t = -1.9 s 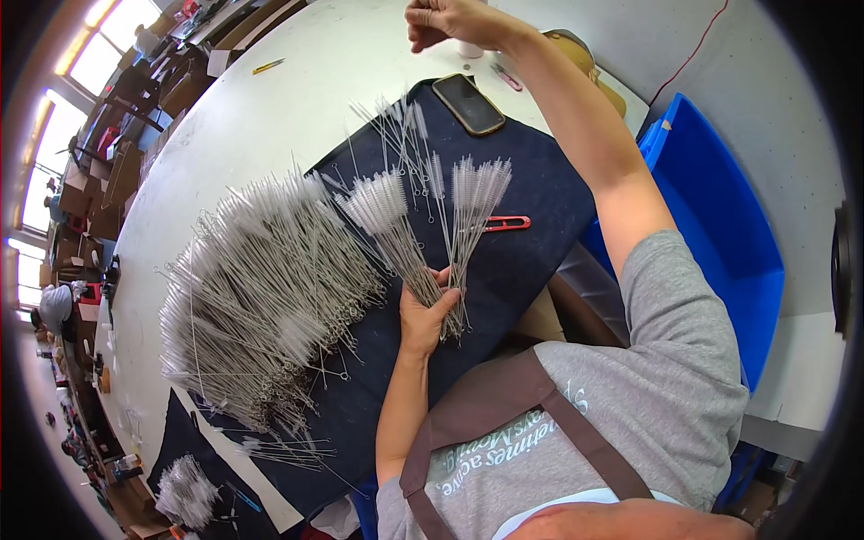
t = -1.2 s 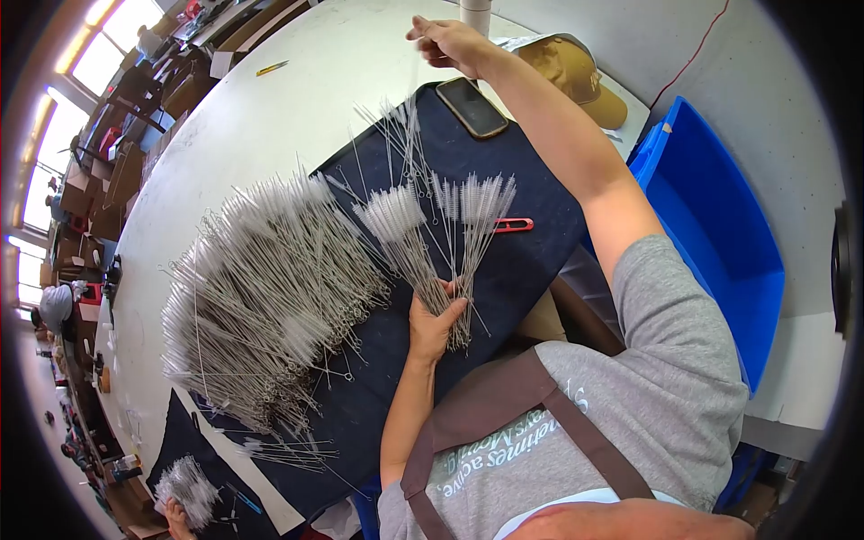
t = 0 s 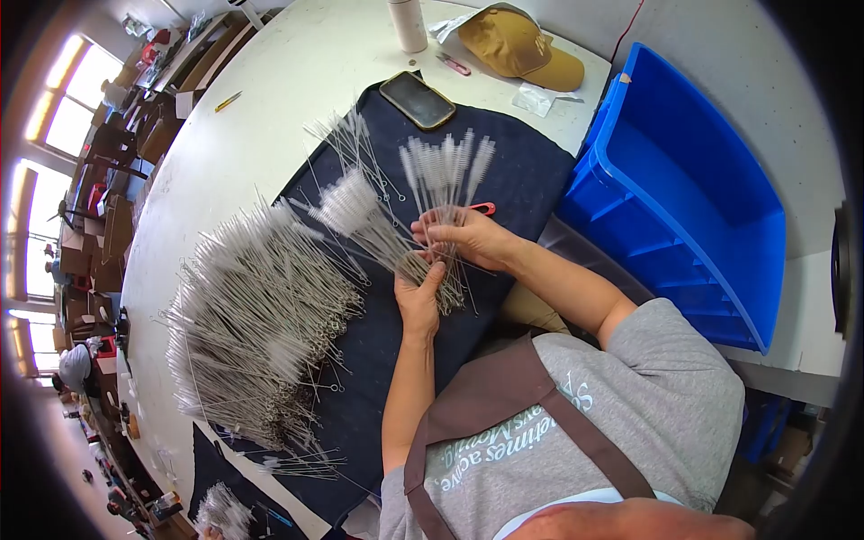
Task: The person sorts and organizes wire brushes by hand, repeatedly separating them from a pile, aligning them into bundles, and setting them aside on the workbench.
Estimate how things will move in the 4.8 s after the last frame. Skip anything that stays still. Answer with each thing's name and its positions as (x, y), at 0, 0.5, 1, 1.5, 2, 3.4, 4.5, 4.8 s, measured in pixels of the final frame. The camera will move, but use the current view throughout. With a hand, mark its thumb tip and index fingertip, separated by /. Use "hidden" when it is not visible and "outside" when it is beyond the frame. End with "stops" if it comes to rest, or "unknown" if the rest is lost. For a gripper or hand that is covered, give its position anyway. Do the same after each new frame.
left hand: (440, 265)/(425, 252) (435, 256)/(426, 240) (430, 256)/(424, 241) (420, 254)/(415, 243) (428, 252)/(413, 241) (427, 252)/(417, 237) (424, 244)/(419, 234) (418, 245)/(414, 238)
right hand: (434, 233)/(421, 220) (430, 230)/(432, 223) (423, 229)/(423, 219) (429, 218)/(421, 213) (427, 216)/(428, 211) (418, 217)/(420, 213) stops

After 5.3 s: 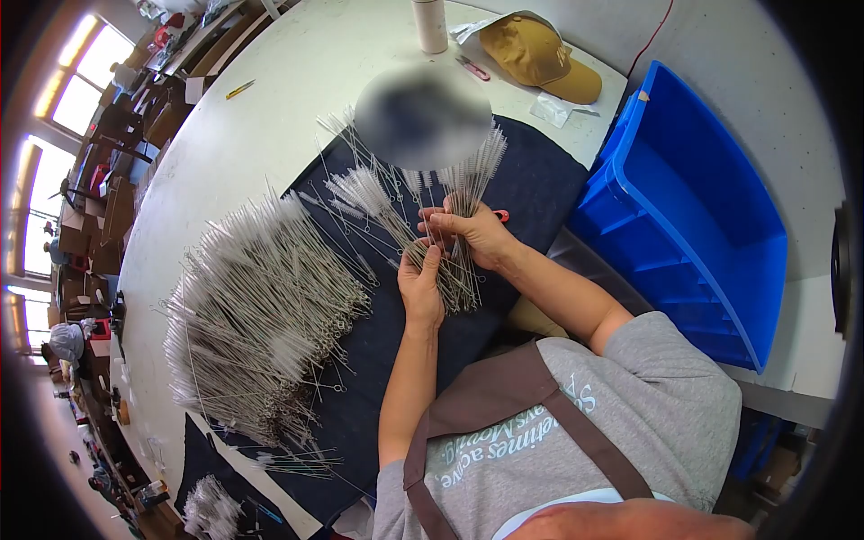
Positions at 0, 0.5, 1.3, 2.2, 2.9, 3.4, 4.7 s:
bundle of wire brushes: (439, 216) (442, 218) (448, 218) (450, 207) (451, 205) (453, 206) (460, 204)
left hand: (433, 248)/(430, 240) (426, 245)/(426, 231) (435, 238)/(420, 234) (433, 224)/(428, 222) (443, 227)/(441, 221) (436, 222)/(438, 216) (431, 218)/(436, 206)
right hand: (436, 217)/(446, 208) (443, 211)/(447, 201) (450, 210)/(446, 202) (442, 200)/(442, 197) (434, 206)/(433, 204) (437, 208)/(436, 204) (456, 193)/(454, 189)

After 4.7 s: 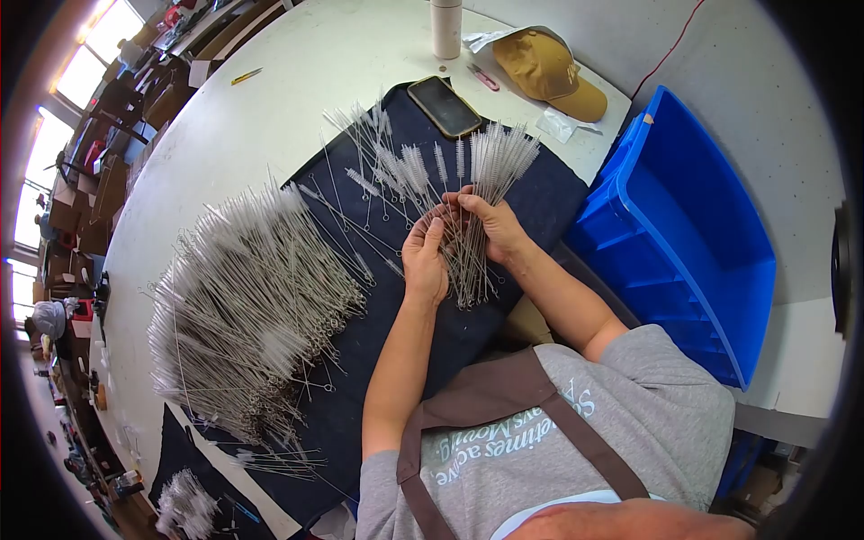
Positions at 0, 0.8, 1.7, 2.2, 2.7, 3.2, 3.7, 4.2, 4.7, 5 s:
bundle of wire brushes: (466, 209) (471, 207) (500, 211) (541, 173) (452, 116) (409, 54) (421, 244) (416, 272) (439, 298) (426, 272)
small bunch of wire brushes: hidden hidden (386, 225) (386, 222) (394, 236) (329, 313) hidden hidden hidden hidden
left hand: (436, 221)/(442, 210) (445, 220)/(438, 220) (401, 219)/(402, 216) (397, 233)/(404, 230) (409, 253)/(414, 245) (357, 324)/(354, 309) (427, 285)/(414, 260) (431, 324)/(416, 290) (443, 326)/(425, 314) (453, 333)/(433, 321)
right hand: (463, 198)/(461, 193) (459, 199)/(456, 189) (491, 175)/(498, 197) (522, 126)/(523, 143) (410, 133)/(418, 133) (353, 51)/(368, 49) (404, 278)/(394, 261) (396, 331)/(397, 307) (411, 342)/(393, 311) (403, 303)/(391, 263)

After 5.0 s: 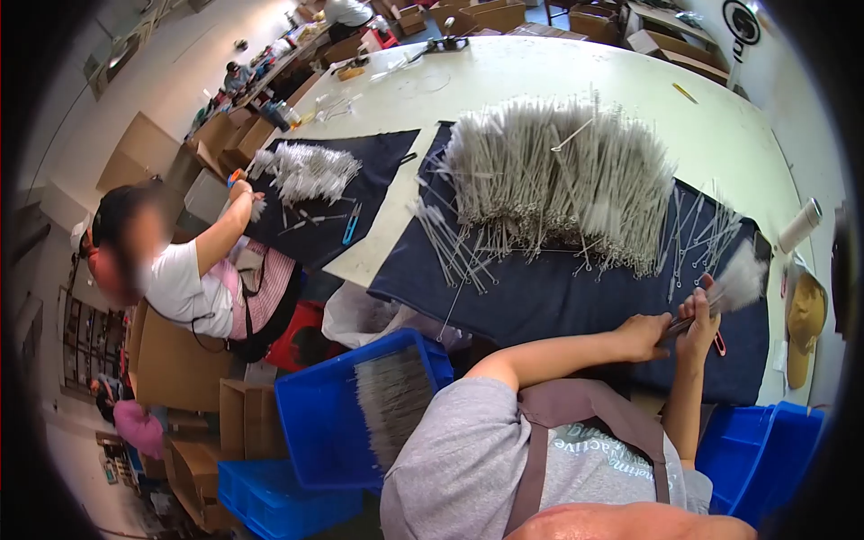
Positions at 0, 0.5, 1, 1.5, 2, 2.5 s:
bundle of wire brushes: (709, 300) (682, 289) (696, 293) (704, 276) (689, 261) (689, 266)
single wire brush: hidden hidden hidden (718, 269) (710, 243) (772, 182)
left hand: (667, 347)/(665, 329) (668, 332)/(669, 329) (680, 335)/(683, 318) (690, 327)/(692, 318) (682, 311)/(682, 299) (681, 306)/(679, 300)
right hand: (696, 292)/(704, 274) (696, 299)/(694, 290) (713, 306)/(711, 295) (719, 279)/(721, 275) (711, 248)/(707, 250) (772, 179)/(767, 185)

